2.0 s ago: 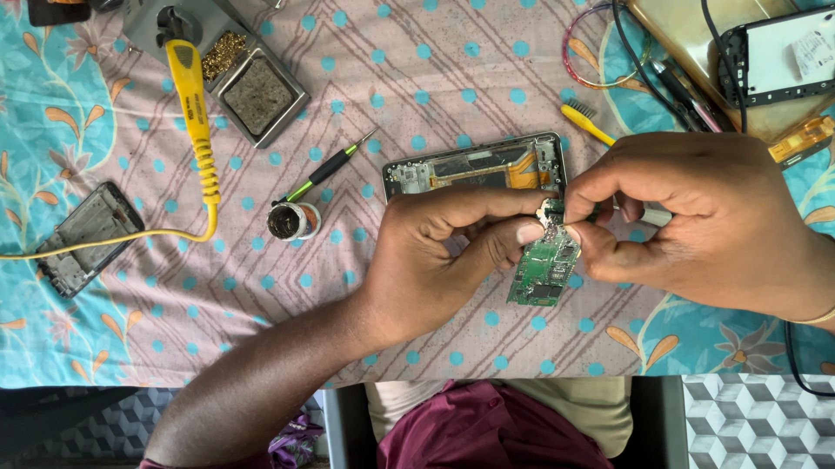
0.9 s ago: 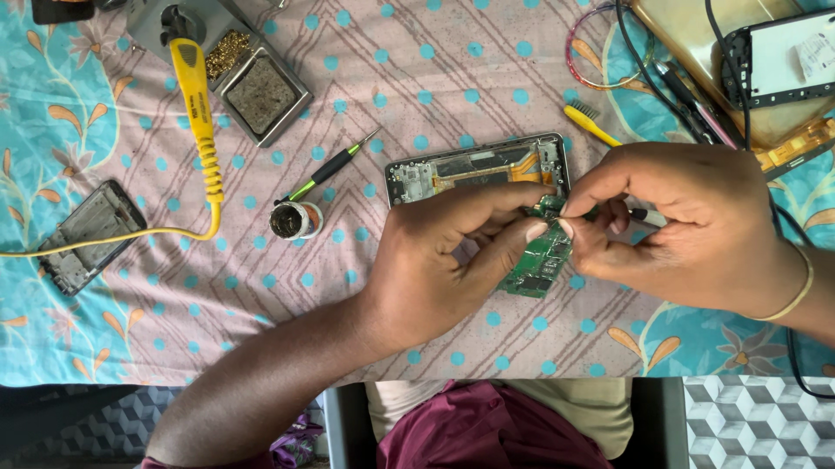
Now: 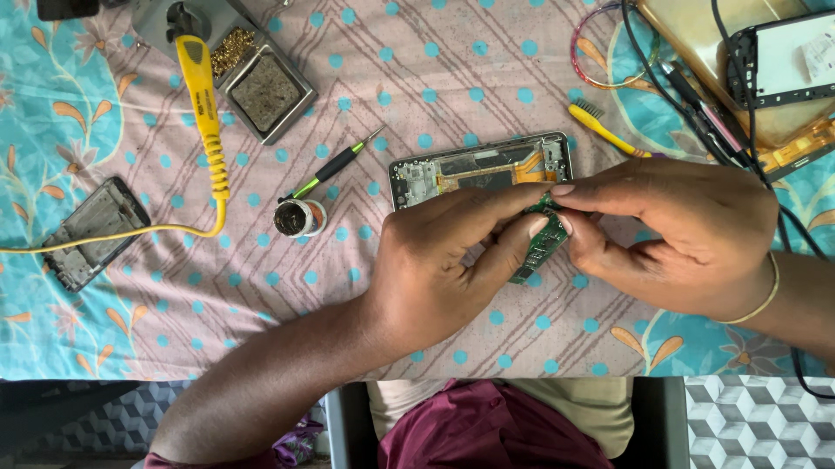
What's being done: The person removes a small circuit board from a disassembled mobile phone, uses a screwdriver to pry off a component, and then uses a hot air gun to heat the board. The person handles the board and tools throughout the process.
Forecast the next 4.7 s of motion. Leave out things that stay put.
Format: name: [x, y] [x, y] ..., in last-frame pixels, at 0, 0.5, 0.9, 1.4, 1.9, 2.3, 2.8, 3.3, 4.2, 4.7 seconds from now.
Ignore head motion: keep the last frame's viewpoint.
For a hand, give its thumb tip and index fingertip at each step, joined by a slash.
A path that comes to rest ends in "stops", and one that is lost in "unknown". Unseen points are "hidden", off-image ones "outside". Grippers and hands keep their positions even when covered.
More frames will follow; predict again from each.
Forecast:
green circuit board: [541, 242] [534, 231] [540, 218] [531, 208] [529, 225] [508, 206] [512, 199] [512, 204] [510, 209] [512, 215]
black and white screwdriver: hidden hidden hidden hidden hidden [668, 226] [651, 211] [595, 221] [612, 208] [635, 213]
left hand: [538, 229]/[539, 187] [533, 216]/[530, 174] [527, 213]/[527, 173] [536, 219]/[531, 201] [525, 214]/[519, 210] [503, 197]/[498, 186] [505, 192]/[498, 185] [507, 193]/[497, 187] [507, 198]/[498, 192] [509, 200]/[499, 198]
right hand: [557, 215]/[568, 180] [566, 204]/[562, 166] [561, 199]/[556, 186] [561, 195]/[554, 183] [574, 184]/[555, 157] [676, 256]/[713, 224] [661, 223]/[649, 180] [614, 241]/[602, 200] [622, 219]/[618, 177] [637, 221]/[624, 181]

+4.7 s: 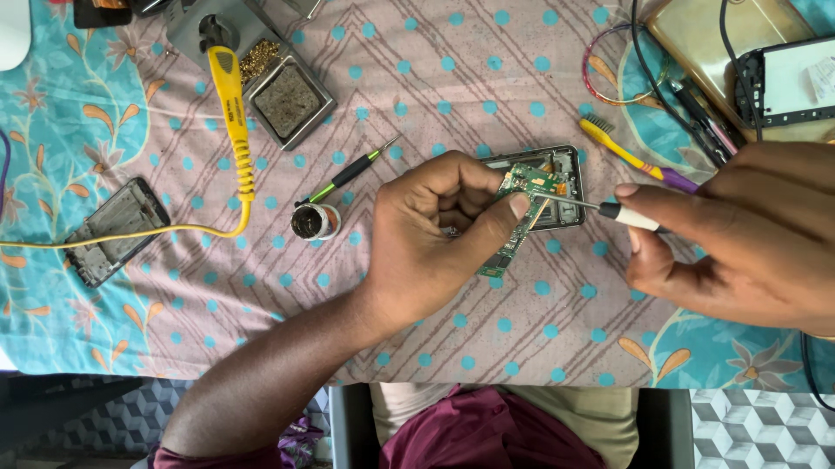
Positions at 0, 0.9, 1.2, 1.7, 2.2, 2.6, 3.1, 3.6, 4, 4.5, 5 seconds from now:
left hand: [516, 205]/[506, 202] [516, 206]/[505, 204] [517, 209]/[507, 207] [520, 214]/[513, 214] [516, 206]/[513, 201] [515, 201]/[511, 197] [513, 196]/[509, 201] [515, 198]/[510, 198] [516, 200]/[512, 202] [521, 206]/[515, 202] [532, 223]/[518, 198]
right hand: [640, 228]/[627, 188] [646, 235]/[629, 204] [639, 228]/[623, 200] [643, 222]/[636, 179] [642, 218]/[633, 181] [647, 223]/[627, 193] [654, 228]/[632, 199] [661, 228]/[627, 201] [655, 230]/[631, 199] [649, 228]/[632, 200] [647, 210]/[634, 181]

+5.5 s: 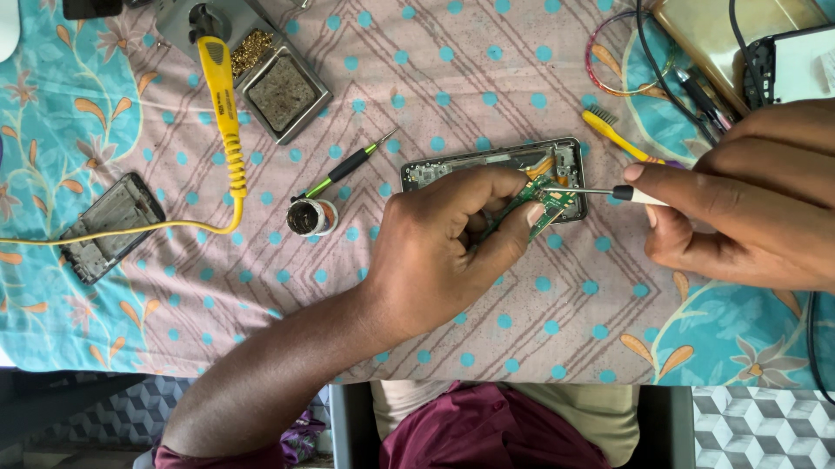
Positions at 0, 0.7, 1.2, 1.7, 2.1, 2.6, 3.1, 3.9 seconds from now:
green circuit board: [539, 208] [520, 197] [520, 197] [521, 200] [536, 224] [532, 237] [542, 242] [542, 242]
black and white screwdriver: [646, 197] [627, 213] [624, 214] [622, 214] [631, 203] [618, 188] [648, 181] [645, 201]
left hand: [531, 216]/[519, 194] [526, 206]/[513, 188] [524, 205]/[511, 187] [525, 208]/[509, 188] [527, 215]/[519, 212] [527, 221]/[520, 221] [535, 240]/[525, 232] [535, 238]/[524, 234]
right hand: [654, 204]/[636, 180] [669, 221]/[638, 198] [668, 224]/[627, 203] [657, 226]/[622, 199] [655, 214]/[627, 188] [645, 219]/[602, 178] [658, 196]/[623, 165] [663, 211]/[631, 186]

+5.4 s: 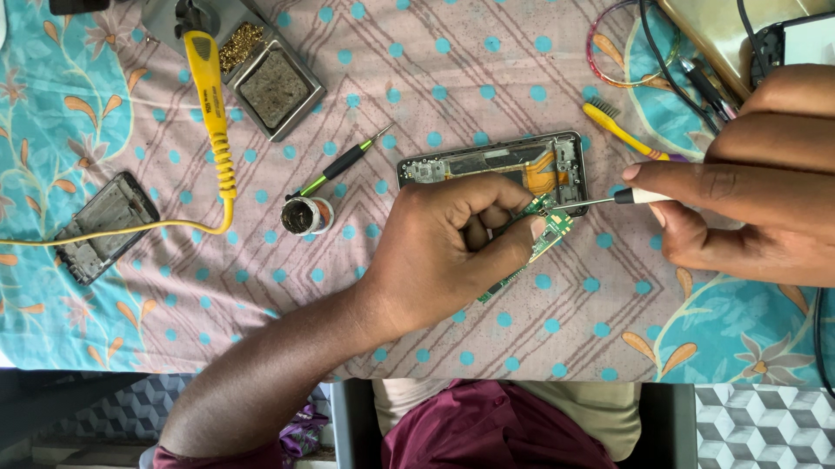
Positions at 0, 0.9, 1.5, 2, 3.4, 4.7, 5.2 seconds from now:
black and white screwdriver: [648, 195] [632, 212] [636, 210] [630, 208] [702, 214] [676, 216] [676, 218]
left hand: [535, 230]/[521, 230] [534, 222]/[524, 223] [532, 221]/[522, 222] [528, 218]/[519, 218] [545, 249]/[539, 221] [542, 244]/[532, 227] [543, 246]/[532, 229]
right hand: [659, 203]/[639, 178] [664, 220]/[636, 196] [663, 218]/[633, 197] [658, 222]/[627, 193] [684, 233]/[681, 187] [660, 230]/[661, 194] [662, 230]/[661, 193]

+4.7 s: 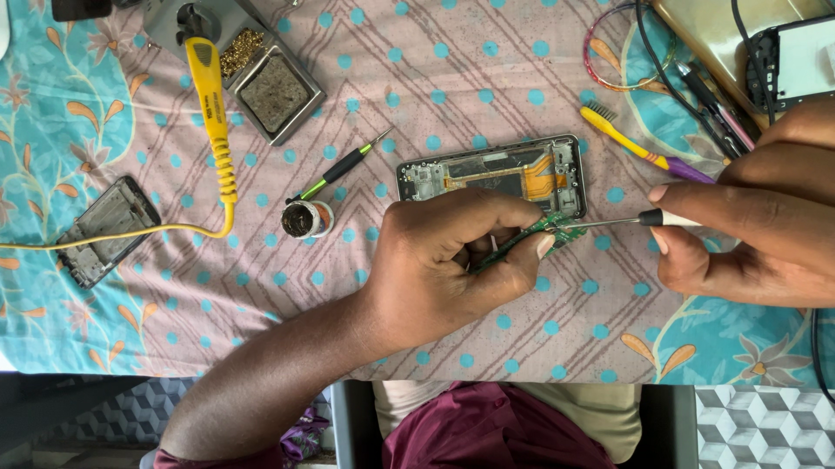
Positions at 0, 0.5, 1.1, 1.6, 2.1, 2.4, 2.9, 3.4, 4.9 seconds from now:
green circuit board: [532, 236] [532, 236] [533, 232] [538, 232] [537, 231] [537, 232] [536, 239] [539, 246] [556, 234]
black and white screwdriver: [677, 218] [676, 219] [662, 225] [634, 244] [639, 227] [641, 225] [651, 219] [645, 222] [609, 219]
left hand: [542, 246]/[531, 230] [543, 248]/[532, 231] [535, 239]/[528, 222] [528, 228]/[521, 228] [527, 222]/[521, 217] [526, 224]/[522, 215] [523, 215]/[527, 210] [527, 220]/[529, 219] [551, 248]/[557, 213]
right hand: [661, 232]/[661, 196] [662, 231]/[661, 195] [654, 236]/[653, 205] [632, 260]/[650, 228] [622, 237]/[638, 209] [631, 233]/[645, 203] [636, 226]/[650, 197] [638, 233]/[653, 204] [600, 236]/[598, 210]

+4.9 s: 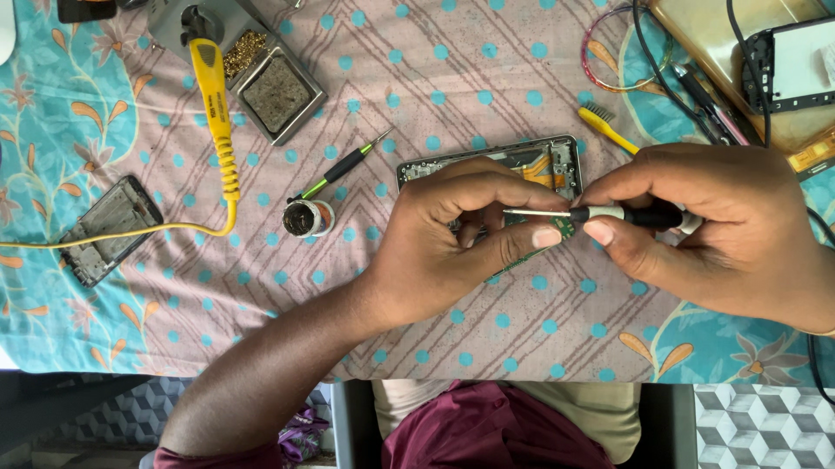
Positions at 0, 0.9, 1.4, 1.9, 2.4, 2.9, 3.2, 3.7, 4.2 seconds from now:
green circuit board: [553, 228] [543, 221] [540, 220] [538, 220] [538, 218] [536, 221] stops
left hand: [548, 242]/[553, 207] [550, 239]/[539, 230] [550, 249]/[546, 237] [556, 254]/[548, 240] [548, 245]/[540, 235] [547, 249]/[542, 234] [550, 251]/[540, 235] [554, 250]/[548, 233] [538, 250]/[545, 229]
right hand: [596, 230]/[594, 205] [615, 244]/[605, 198] [619, 248]/[589, 225] [606, 254]/[597, 229] [593, 253]/[593, 226] [589, 251]/[591, 230] [585, 253]/[589, 227] [589, 249]/[591, 220] [570, 239]/[583, 219]

